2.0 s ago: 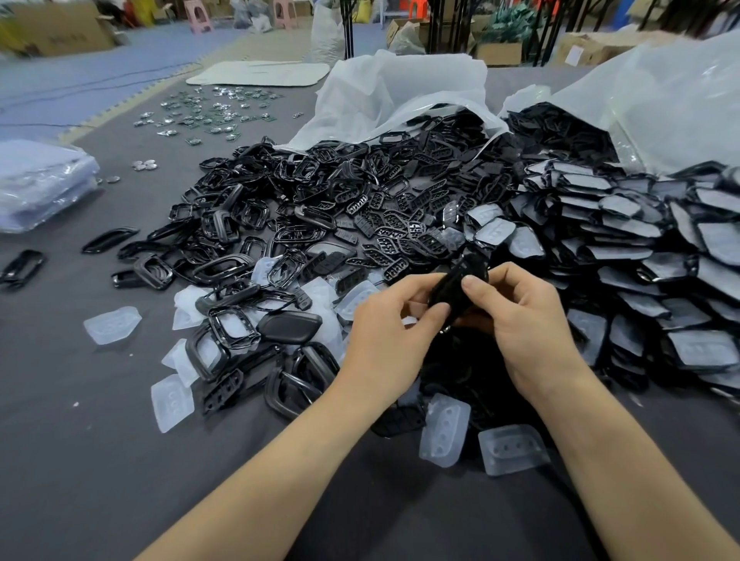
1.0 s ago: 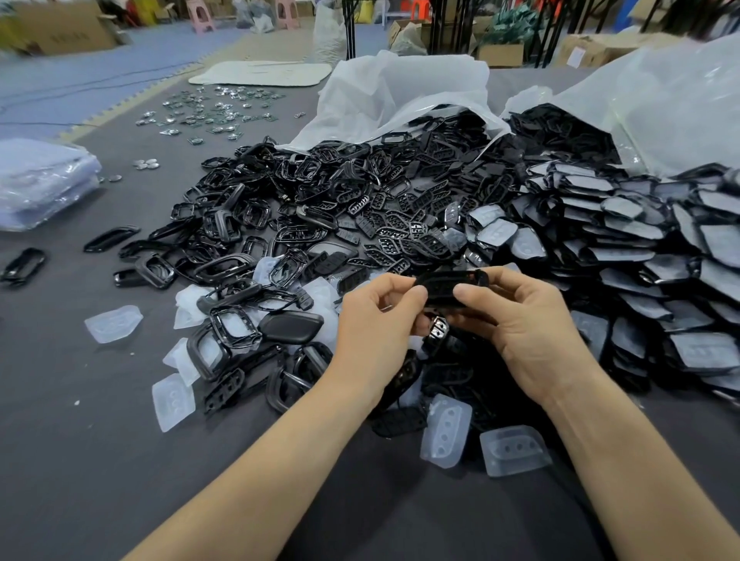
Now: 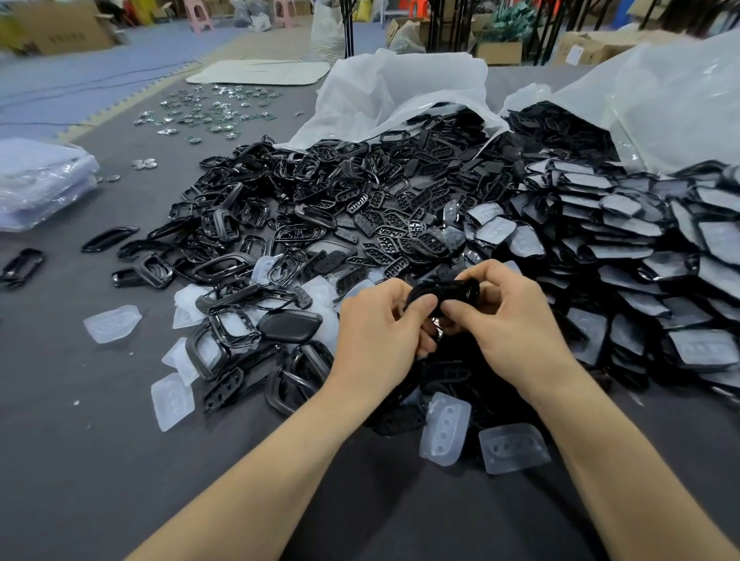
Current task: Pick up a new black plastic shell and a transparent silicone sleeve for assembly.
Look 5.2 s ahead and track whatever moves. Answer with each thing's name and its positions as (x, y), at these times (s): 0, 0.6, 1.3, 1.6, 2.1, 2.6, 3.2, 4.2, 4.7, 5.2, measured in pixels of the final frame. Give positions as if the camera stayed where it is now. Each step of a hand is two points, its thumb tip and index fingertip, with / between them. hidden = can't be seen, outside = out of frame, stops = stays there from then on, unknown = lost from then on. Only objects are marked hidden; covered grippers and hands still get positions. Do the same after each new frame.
black plastic key shell: (444, 294) (452, 288) (445, 297) (444, 307) (371, 275) (351, 267) (406, 301) (402, 300) (407, 277) (403, 281)
transparent silicone sleeve: hidden hidden hidden hidden (400, 328) (389, 321) (457, 278) (435, 276) (477, 258) (450, 260)
left hand: (430, 296)/(420, 322) (431, 292)/(446, 302) (436, 292)/(434, 310) (438, 302)/(446, 296) (365, 253)/(382, 249) (336, 239)/(348, 230) (417, 276)/(439, 277) (416, 283)/(427, 284) (403, 311)/(403, 238) (402, 302)/(407, 242)
right hand: (440, 302)/(451, 289) (451, 293)/(448, 293) (453, 293)/(452, 297) (452, 301)/(450, 306) (501, 272)/(479, 264) (390, 337)/(390, 336) (457, 278)/(472, 261) (444, 291)/(454, 287) (503, 265)/(495, 250) (468, 252)/(468, 243)

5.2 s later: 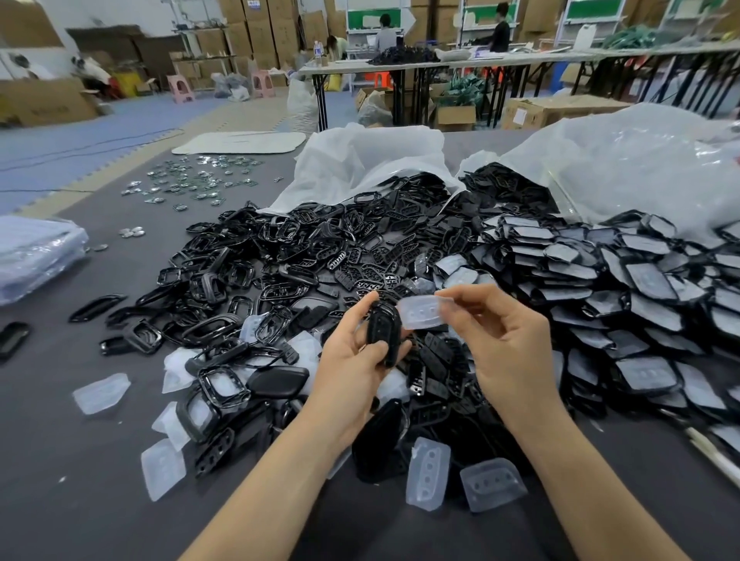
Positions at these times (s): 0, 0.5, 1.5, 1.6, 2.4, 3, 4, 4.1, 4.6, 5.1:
black plastic key shell: (384, 331) (404, 324) (434, 357) (434, 358) (428, 361) (427, 352) (430, 337) (429, 332) (425, 322) (423, 319)
transparent silicone sleeve: (423, 311) (415, 349) (423, 351) (424, 353) (424, 355) (424, 345) (427, 335) (427, 331) (425, 327) (422, 325)
left hand: (384, 351)/(385, 295) (412, 353)/(407, 297) (428, 351)/(425, 308) (428, 352)/(424, 310) (414, 366)/(441, 327) (408, 340)/(418, 336) (413, 340)/(426, 340) (415, 337)/(425, 338) (415, 336)/(422, 335) (413, 334)/(424, 328)
right hand: (437, 304)/(435, 297) (418, 333)/(418, 328) (421, 329)/(426, 328) (423, 332)/(425, 330) (430, 345)/(423, 322) (436, 339)/(431, 328) (437, 331)/(436, 305) (436, 331)/(439, 305) (432, 324)/(438, 318) (434, 315)/(442, 316)

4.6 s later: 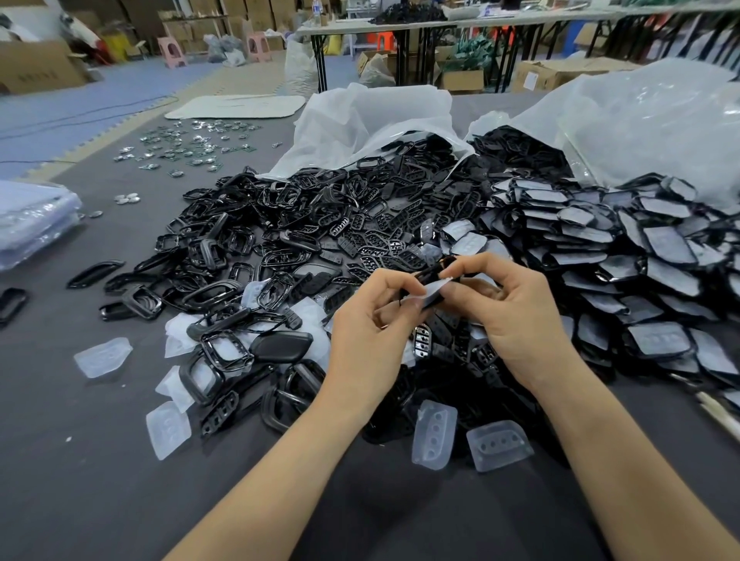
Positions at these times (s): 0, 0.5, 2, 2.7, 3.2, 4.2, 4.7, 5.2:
black plastic key shell: (430, 285) (429, 280) (424, 307) (438, 285) (439, 282) (438, 282) (425, 275) (412, 283)
transparent silicone sleeve: (430, 290) (427, 288) (425, 303) (454, 250) (476, 241) (453, 301) (433, 312) (434, 319)
left hand: (420, 299)/(427, 297) (418, 297)/(429, 289) (413, 294)/(419, 290) (427, 306)/(424, 268) (428, 305)/(425, 266) (426, 302)/(423, 263) (406, 286)/(399, 248) (415, 290)/(414, 306)
right hand: (438, 287)/(444, 280) (440, 278)/(449, 277) (443, 294)/(437, 287) (470, 253)/(481, 250) (498, 246)/(510, 240) (462, 260)/(447, 282) (438, 285)/(433, 295) (429, 292)/(426, 298)

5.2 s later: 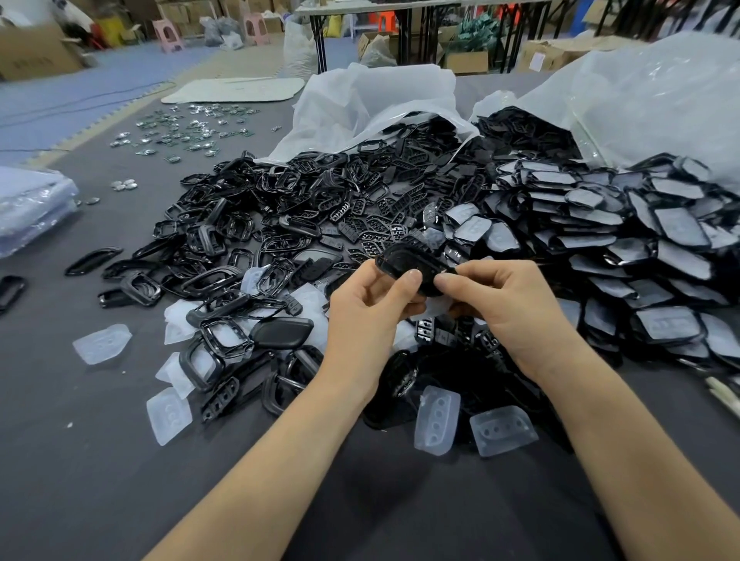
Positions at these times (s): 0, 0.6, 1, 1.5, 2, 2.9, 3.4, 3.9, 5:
black plastic key shell: (414, 267) (404, 272) (406, 276) (408, 279) (414, 286) (438, 295) (440, 295) (445, 302) (444, 301)
transparent silicone sleeve: (436, 304) (441, 292) (465, 273) (487, 278) (440, 292) (436, 296) (439, 296) (445, 301) (447, 296)
left hand: (417, 275)/(416, 290) (402, 272)/(420, 270) (398, 272)/(416, 273) (403, 282)/(420, 268) (421, 291)/(441, 271) (431, 294)/(444, 284) (437, 296)/(453, 275) (446, 299)/(461, 280) (438, 298)/(436, 232)
right hand: (431, 277)/(428, 283) (449, 274)/(435, 281) (480, 268)/(476, 257) (486, 257)/(493, 248) (437, 278)/(450, 267) (427, 276)/(436, 264) (430, 276)/(443, 266) (437, 281)/(442, 259) (441, 273)/(444, 261)

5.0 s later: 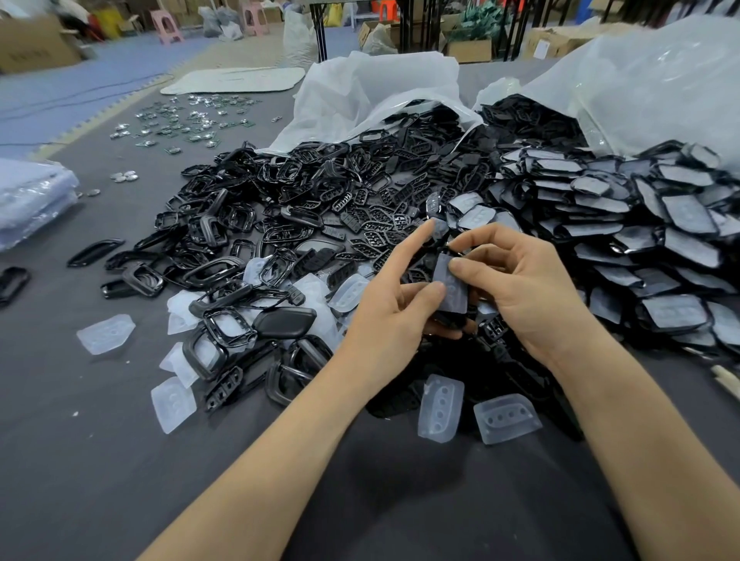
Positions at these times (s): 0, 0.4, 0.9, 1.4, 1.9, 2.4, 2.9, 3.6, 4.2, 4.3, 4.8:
black plastic key shell: (449, 289) (447, 288) (436, 283) (437, 276) (421, 282) (421, 279) (429, 278) (437, 291) (432, 276) (433, 274) (425, 262)
transparent silicone sleeve: (451, 285) (452, 287) (441, 282) (443, 274) (421, 281) (425, 278) (434, 277) (438, 289) (435, 272) (435, 271) (427, 260)
left hand: (443, 286)/(441, 219) (434, 285)/(443, 243) (416, 268)/(443, 267) (425, 267)/(443, 256) (423, 271)/(425, 269) (411, 265)/(429, 269) (422, 265)/(443, 253) (431, 301)/(449, 261) (431, 293)/(441, 286) (430, 292)/(442, 282) (424, 282)/(439, 261)
right hand: (445, 262)/(448, 249) (451, 266)/(445, 249) (448, 263)/(439, 263) (452, 257)/(444, 251) (437, 262)/(428, 259) (437, 257)/(430, 256) (451, 252)/(442, 257) (453, 263)/(442, 269) (445, 279)/(431, 247) (443, 276)/(430, 246) (429, 281)/(422, 265)

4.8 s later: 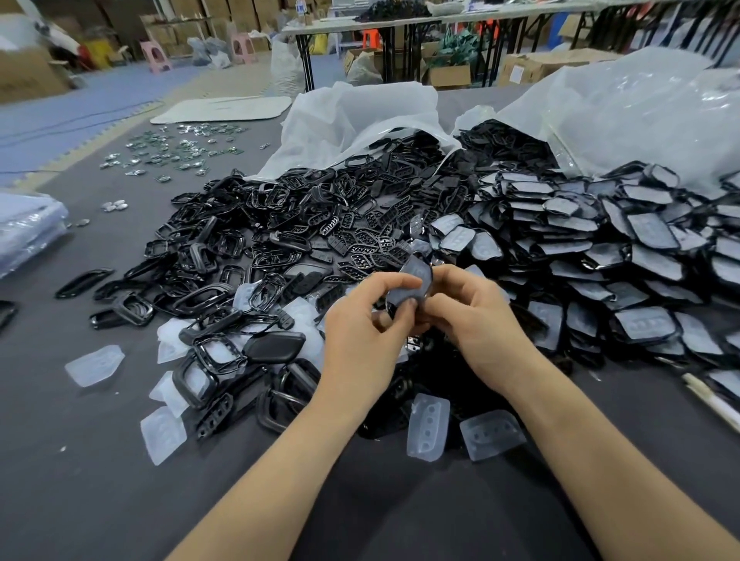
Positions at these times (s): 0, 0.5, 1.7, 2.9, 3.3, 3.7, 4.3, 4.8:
black plastic key shell: (409, 285) (419, 290) (431, 299) (420, 311) (420, 306) (418, 305) (422, 288) (416, 283)
transparent silicone sleeve: (410, 282) (419, 288) (432, 298) (420, 311) (422, 307) (420, 306) (422, 287) (416, 281)
left hand: (409, 303)/(422, 283) (418, 309)/(436, 287) (415, 303)/(428, 299) (425, 304)/(423, 293) (415, 299)/(423, 320) (412, 299)/(421, 317) (407, 294)/(415, 282) (394, 289)/(404, 260)
right hand: (414, 302)/(406, 287) (435, 288)/(427, 299) (440, 268)/(430, 277) (419, 282)/(423, 288) (423, 279)/(421, 299) (419, 278)/(420, 297) (439, 256)/(433, 280) (437, 276)/(432, 267)

